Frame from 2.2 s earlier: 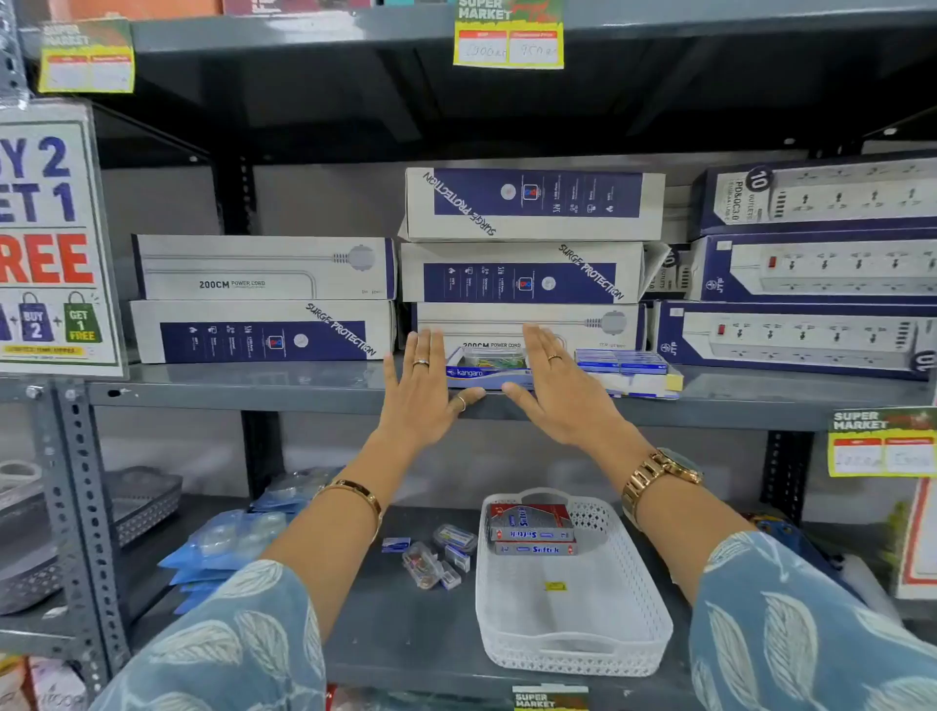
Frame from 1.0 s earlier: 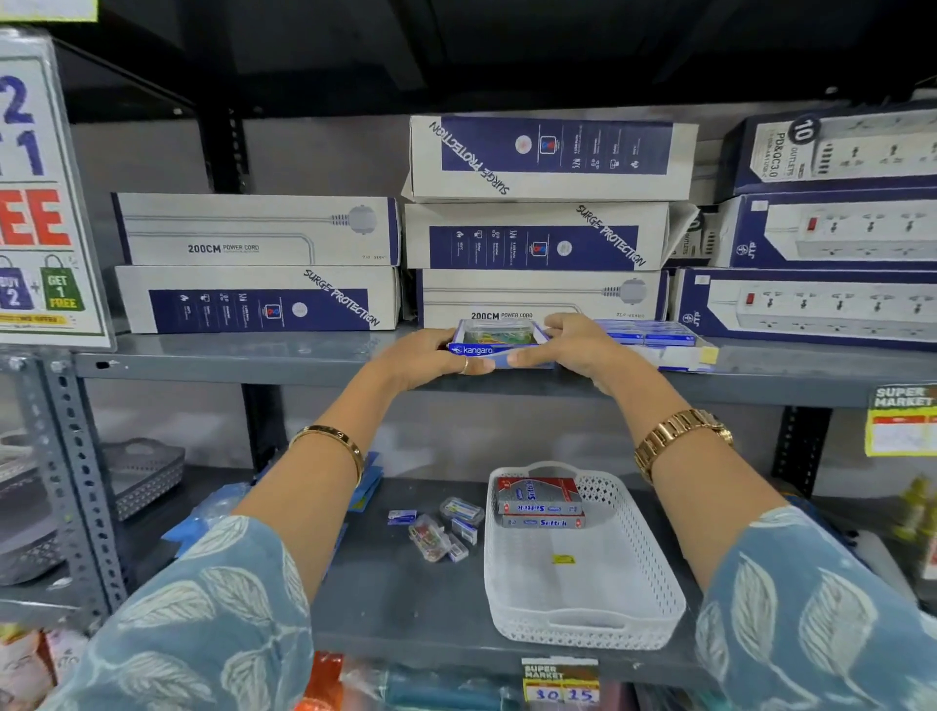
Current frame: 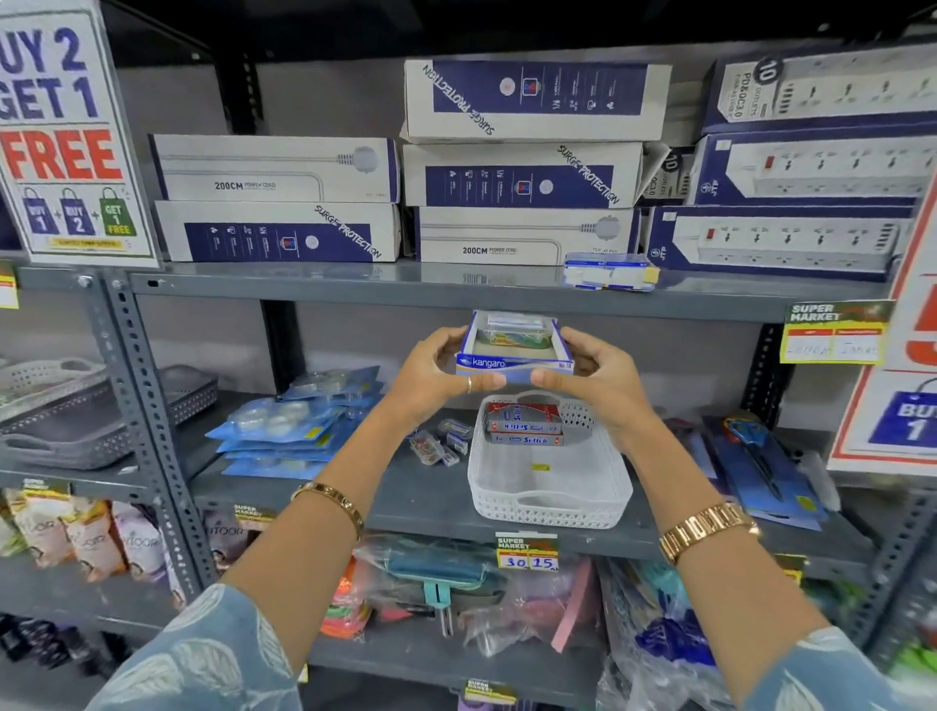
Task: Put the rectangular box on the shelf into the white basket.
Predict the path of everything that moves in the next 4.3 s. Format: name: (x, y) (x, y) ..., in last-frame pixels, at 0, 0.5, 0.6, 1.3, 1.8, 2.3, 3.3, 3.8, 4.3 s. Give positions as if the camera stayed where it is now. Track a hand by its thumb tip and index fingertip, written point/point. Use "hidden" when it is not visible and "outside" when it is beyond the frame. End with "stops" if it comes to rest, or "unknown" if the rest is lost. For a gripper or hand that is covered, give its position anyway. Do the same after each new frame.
open blue-edged Kangaro tray box: (514, 346) (522, 419) (523, 427) (515, 484) (514, 479) stops
left hand: (502, 383)/(485, 337) (513, 458)/(501, 415) (514, 466)/(507, 424) (487, 498)/(482, 476) (487, 482)/(486, 464) (536, 384)/(532, 353) (600, 291)/(555, 248) (600, 293)/(597, 276) (593, 308)/(596, 276)
right hand: (529, 380)/(545, 333) (534, 457)/(534, 409) (531, 469)/(532, 423) (537, 509)/(531, 464) (538, 491)/(534, 463) (604, 366)/(610, 350) (595, 279)/(649, 251) (596, 285)/(608, 270) (619, 313)/(632, 269)

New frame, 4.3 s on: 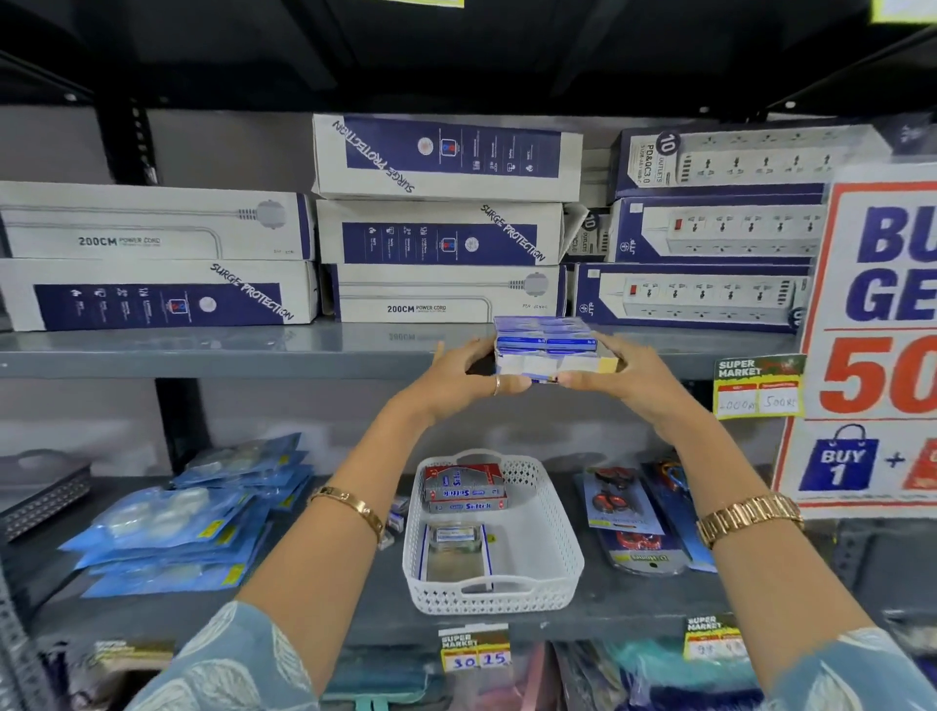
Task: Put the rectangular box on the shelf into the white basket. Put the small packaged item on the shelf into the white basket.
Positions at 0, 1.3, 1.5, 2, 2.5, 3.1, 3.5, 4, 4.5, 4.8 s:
carton of blue staple packs: (550, 347) (523, 528) (522, 534) (519, 557) (515, 556) (524, 548) stops
clear case of colored pins: (354, 528) (354, 528) (354, 528) (354, 528) (354, 528) (354, 528) (354, 528) (346, 523) (393, 481) (439, 491)
left hand: (529, 379)/(529, 341) (503, 574)/(492, 520) (506, 578)/(493, 535) (501, 594)/(496, 551) (499, 581)/(490, 555) (362, 539)/(361, 519) (348, 587)/(319, 554) (347, 587)/(317, 554) (346, 587)/(321, 562) (367, 592)/(341, 569)
right hand: (557, 382)/(567, 335) (547, 578)/(546, 522) (552, 578)/(534, 533) (545, 588)/(543, 547) (549, 568)/(533, 541) (443, 525)/(425, 505) (355, 534)/(364, 514) (341, 542)/(353, 513) (410, 466)/(401, 486) (442, 487)/(446, 499)

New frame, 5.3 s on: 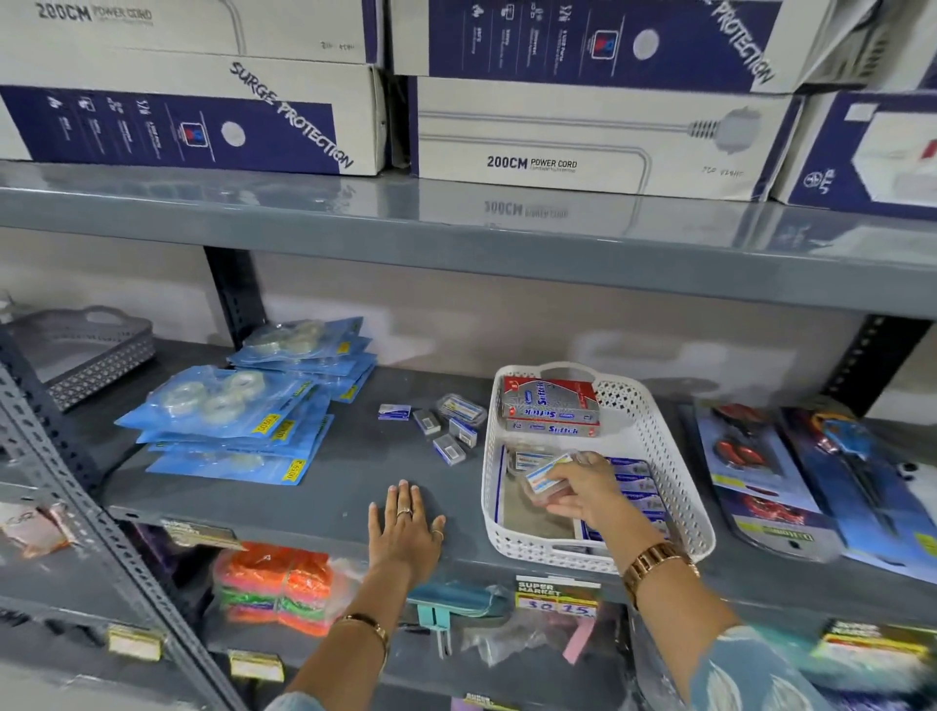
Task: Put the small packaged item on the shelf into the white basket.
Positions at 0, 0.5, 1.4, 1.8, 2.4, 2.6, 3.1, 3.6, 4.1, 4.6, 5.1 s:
clear case of colored pins: (548, 478) (533, 490) stops
clear labeled pin case: (461, 410) (461, 410) (461, 410) (461, 410) (461, 413) (460, 408) (461, 398) (536, 467) (539, 516) stops
left hand: (436, 511)/(409, 480) (437, 511)/(410, 481) (417, 500)/(388, 466) (420, 478)/(394, 444) (423, 478)/(396, 445) (422, 477)/(397, 445) (423, 478)/(396, 448) (436, 496)/(411, 463) (437, 514)/(413, 478) stops
right hand: (544, 479)/(560, 461) (533, 491)/(549, 487) (487, 413)/(477, 391) (470, 405)/(440, 382) (463, 423)/(443, 403) (458, 417)/(447, 396) (453, 399)/(465, 376) (536, 464)/(555, 451) (553, 507)/(568, 516) (557, 501)/(547, 500) (538, 527)/(531, 511)

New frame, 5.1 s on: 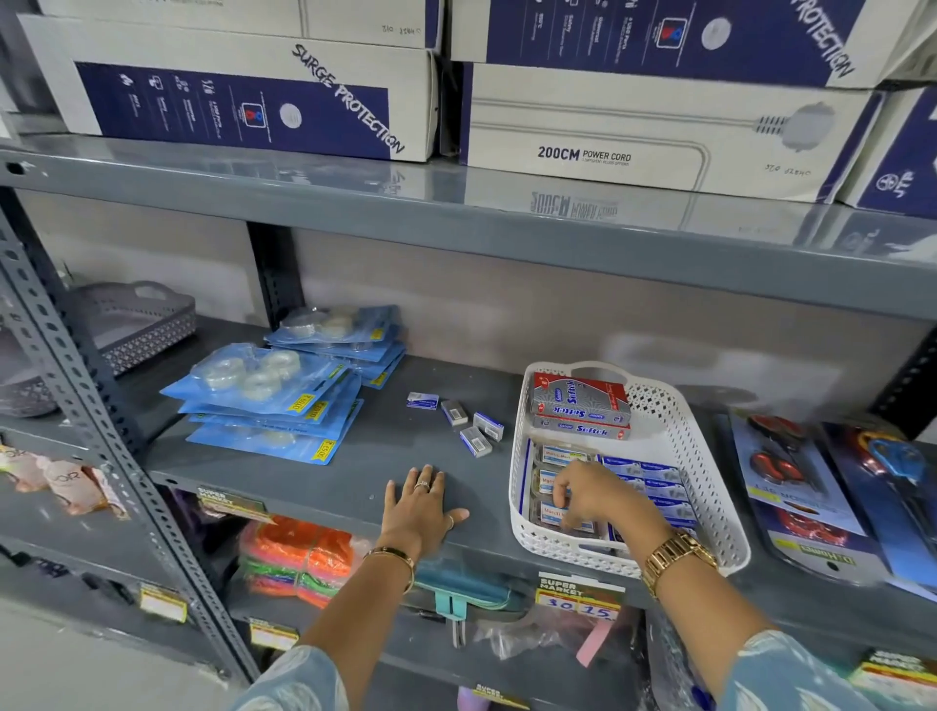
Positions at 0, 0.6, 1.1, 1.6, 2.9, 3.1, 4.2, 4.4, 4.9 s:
small blue staple pack: (488, 425) (481, 423) (475, 399) (556, 416) hidden hidden hidden hidden hidden
small blue staple pack: (476, 441) (476, 441) (476, 441) (476, 441) (476, 441) (476, 441) (472, 417) (514, 416) (681, 515)
left hand: (462, 502)/(437, 464) (456, 498)/(421, 444) (456, 500)/(422, 444) (456, 500)/(431, 450) (448, 488)/(433, 451) (450, 490)/(429, 446) (450, 493)/(426, 443) (448, 492)/(431, 451) (472, 507)/(476, 472)
right hand: (564, 525)/(557, 509) (497, 417)/(489, 406) (486, 408)/(482, 399) (563, 438)/(562, 433) (562, 450)/(549, 446) (497, 435)/(493, 417) (475, 415)/(474, 414) (518, 417)/(513, 412) (693, 503)/(698, 510)

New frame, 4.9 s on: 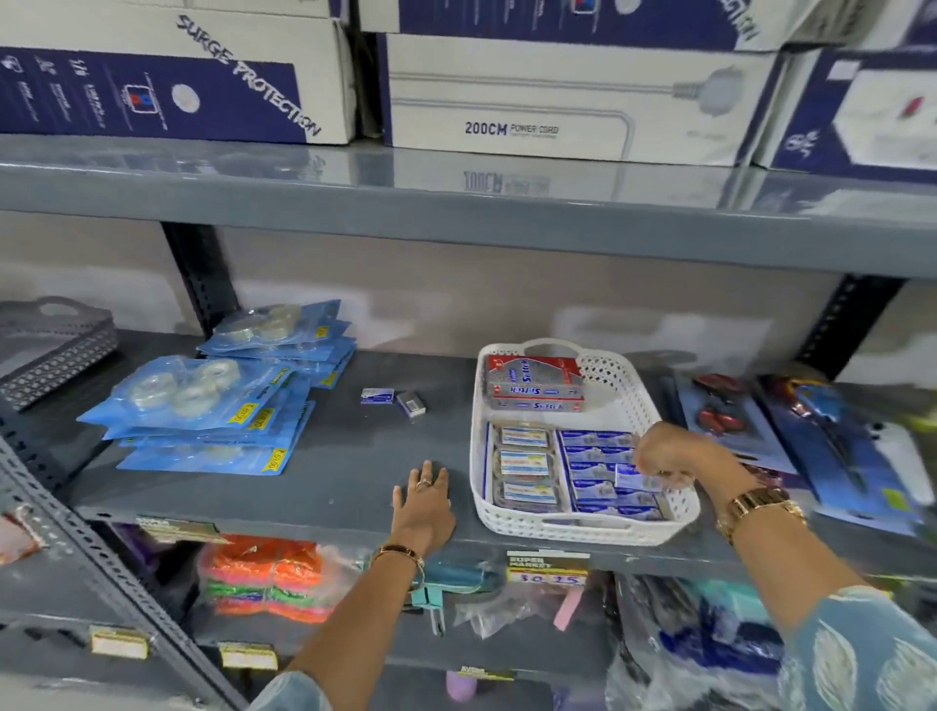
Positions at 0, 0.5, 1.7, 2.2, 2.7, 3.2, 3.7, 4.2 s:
small blue staple pack: (411, 403) (411, 403) (411, 403) (411, 403) (407, 398) (410, 407) (512, 413) (609, 500)
left hand: (437, 497)/(439, 461) (440, 501)/(439, 464) (424, 487)/(401, 450) (404, 480)/(373, 435) (405, 481)/(374, 436) (405, 481)/(374, 437) (404, 479)/(403, 447) (435, 492)/(439, 463)
right hand: (646, 465)/(651, 471) (649, 456)/(651, 449) (606, 472)/(597, 461) (425, 395)/(418, 387) (403, 405)/(416, 388) (420, 406)/(411, 413) (525, 415)/(514, 403) (627, 490)/(611, 491)

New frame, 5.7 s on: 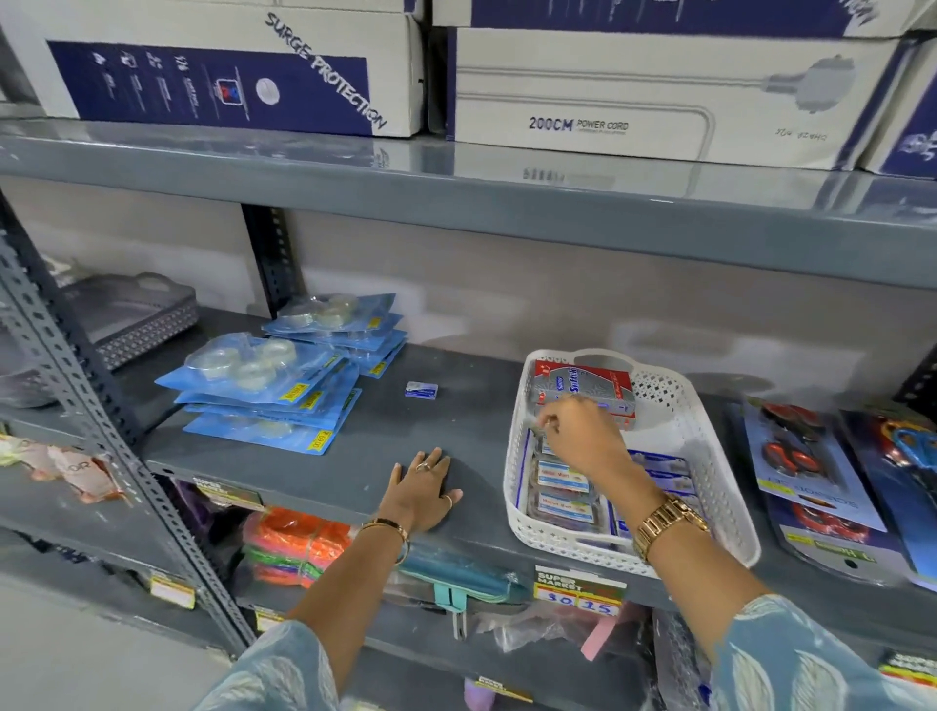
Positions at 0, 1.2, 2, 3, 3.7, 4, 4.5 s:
small blue staple pack: (422, 390) (427, 383) (565, 382) (697, 541) hidden hidden hidden
left hand: (456, 485)/(445, 450) (427, 460)/(408, 412) (470, 493)/(466, 459) (485, 501)/(481, 465) (484, 500)/(480, 465) (487, 501)/(481, 466) (484, 472)/(481, 452)
right hand: (554, 421)/(537, 421) (427, 393)/(443, 395) (549, 384)/(548, 387) (712, 523)/(710, 528) (697, 510)/(697, 490) (690, 518)/(685, 512) (677, 538)/(676, 522)

